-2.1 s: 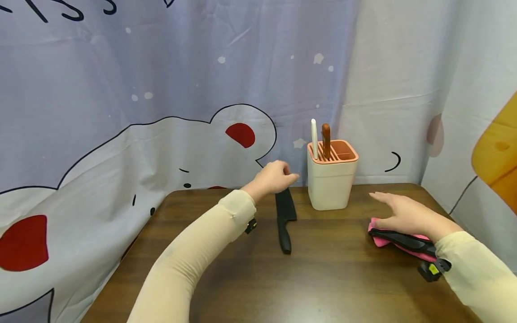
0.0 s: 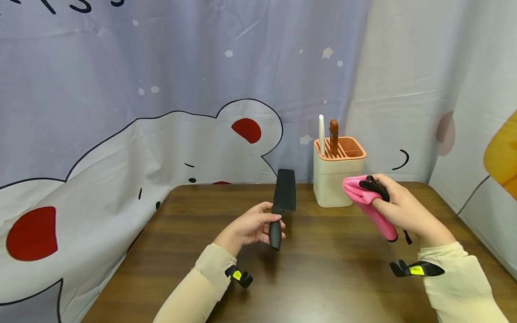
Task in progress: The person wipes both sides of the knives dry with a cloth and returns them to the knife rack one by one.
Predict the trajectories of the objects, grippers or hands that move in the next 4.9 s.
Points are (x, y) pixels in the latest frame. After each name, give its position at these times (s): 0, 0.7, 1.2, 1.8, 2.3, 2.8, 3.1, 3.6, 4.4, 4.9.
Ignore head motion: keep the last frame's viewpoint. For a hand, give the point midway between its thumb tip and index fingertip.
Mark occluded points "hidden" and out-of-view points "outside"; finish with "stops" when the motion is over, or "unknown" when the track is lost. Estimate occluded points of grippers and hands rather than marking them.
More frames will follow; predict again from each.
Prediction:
black kitchen knife: (282, 205) (296, 218) (294, 218) (289, 202) (305, 227) (306, 229) (302, 229) (304, 231) (308, 235) (298, 233)
pink and black cloth: (368, 197) (302, 171) (297, 191) (299, 215) (319, 181) (309, 194) (302, 212) (317, 216) (312, 199) (303, 221)
left hand: (279, 213) (296, 224) (294, 224) (292, 222) (304, 236) (305, 238) (303, 234) (305, 237) (307, 242) (301, 228)
right hand: (365, 190) (302, 169) (296, 188) (292, 209) (318, 179) (308, 192) (300, 208) (308, 203) (310, 197) (297, 216)

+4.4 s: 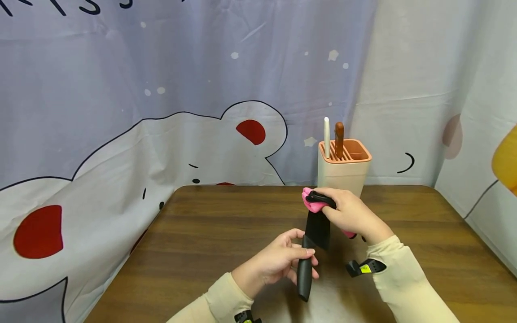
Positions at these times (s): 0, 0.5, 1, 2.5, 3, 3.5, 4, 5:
black kitchen knife: (313, 237) (303, 235) (312, 233) (310, 229) (318, 238) (301, 228) (296, 227) (278, 206)
pink and black cloth: (317, 201) (309, 223) (328, 208) (325, 205) (329, 189) (303, 214) (299, 216) (289, 235)
left hand: (312, 245) (306, 230) (311, 242) (309, 237) (316, 245) (302, 230) (298, 224) (278, 208)
right hand: (315, 199) (302, 218) (322, 198) (320, 193) (327, 186) (301, 208) (296, 210) (288, 230)

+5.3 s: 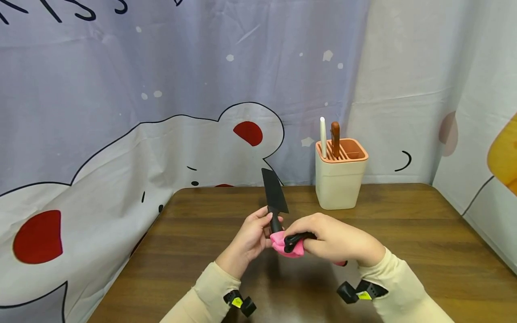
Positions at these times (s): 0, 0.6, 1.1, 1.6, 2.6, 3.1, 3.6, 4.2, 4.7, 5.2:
black kitchen knife: (276, 207) (284, 200) (280, 207) (279, 209) (284, 210) (284, 212) (290, 200) (280, 213) (272, 210) (272, 209)
pink and black cloth: (292, 243) (292, 216) (288, 228) (301, 243) (293, 230) (306, 241) (295, 216) (293, 244) (298, 243) (301, 239)
left hand: (275, 209) (284, 213) (280, 213) (277, 211) (284, 216) (282, 214) (287, 215) (278, 214) (268, 212) (271, 217)
right hand: (292, 238) (290, 210) (285, 225) (296, 235) (288, 226) (300, 231) (293, 212) (292, 237) (292, 236) (296, 231)

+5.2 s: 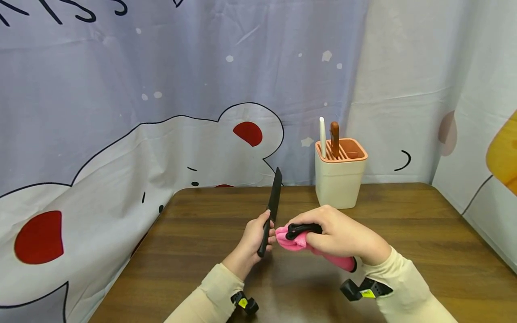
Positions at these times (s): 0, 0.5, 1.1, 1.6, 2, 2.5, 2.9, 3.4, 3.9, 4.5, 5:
black kitchen knife: (271, 209) (266, 208) (275, 210) (304, 227) (306, 230) (301, 227) (303, 234) (310, 232) (309, 233) (308, 239) (309, 232)
pink and black cloth: (301, 239) (301, 236) (309, 224) (322, 186) (315, 192) (300, 214) (304, 223) (326, 192) (311, 199) (304, 227) (325, 201)
left hand: (270, 217) (271, 210) (285, 224) (312, 243) (316, 249) (308, 241) (310, 240) (318, 254) (316, 256) (314, 246) (317, 253)
right hand: (295, 230) (298, 229) (303, 215) (321, 182) (314, 188) (295, 209) (295, 214) (325, 181) (306, 195) (299, 220) (318, 187)

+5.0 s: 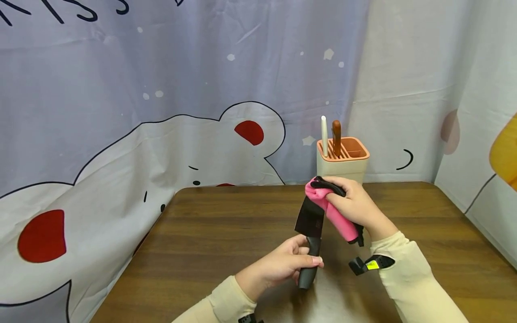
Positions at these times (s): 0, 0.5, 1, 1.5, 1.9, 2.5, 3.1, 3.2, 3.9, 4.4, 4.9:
black kitchen knife: (311, 231) (313, 233) (307, 237) (307, 235) (311, 231) (310, 231) (308, 236) (306, 234) (278, 209) (272, 206) (273, 204)
pink and black cloth: (326, 200) (317, 198) (302, 228) (308, 223) (325, 192) (311, 206) (305, 226) (305, 222) (300, 228) (306, 239) (299, 219)
left hand: (319, 252) (320, 256) (314, 242) (313, 238) (320, 248) (319, 249) (310, 235) (307, 231) (289, 221) (282, 216) (285, 217)
right hand: (319, 186) (312, 193) (296, 222) (301, 213) (321, 187) (305, 202) (297, 218) (297, 214) (296, 222) (300, 228) (294, 214)

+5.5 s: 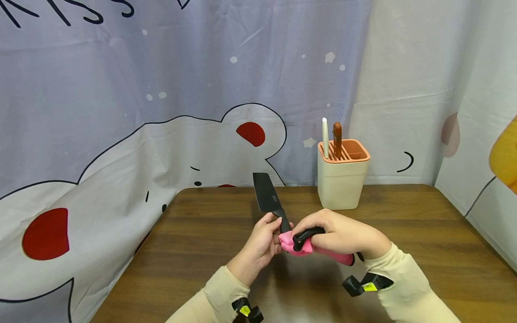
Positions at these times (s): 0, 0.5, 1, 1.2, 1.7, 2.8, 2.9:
pink and black cloth: (304, 242) (308, 223) (303, 229) (303, 239) (307, 224) (296, 236) (296, 237)
right hand: (301, 236) (302, 214) (299, 223) (298, 233) (300, 215) (295, 230) (295, 232)

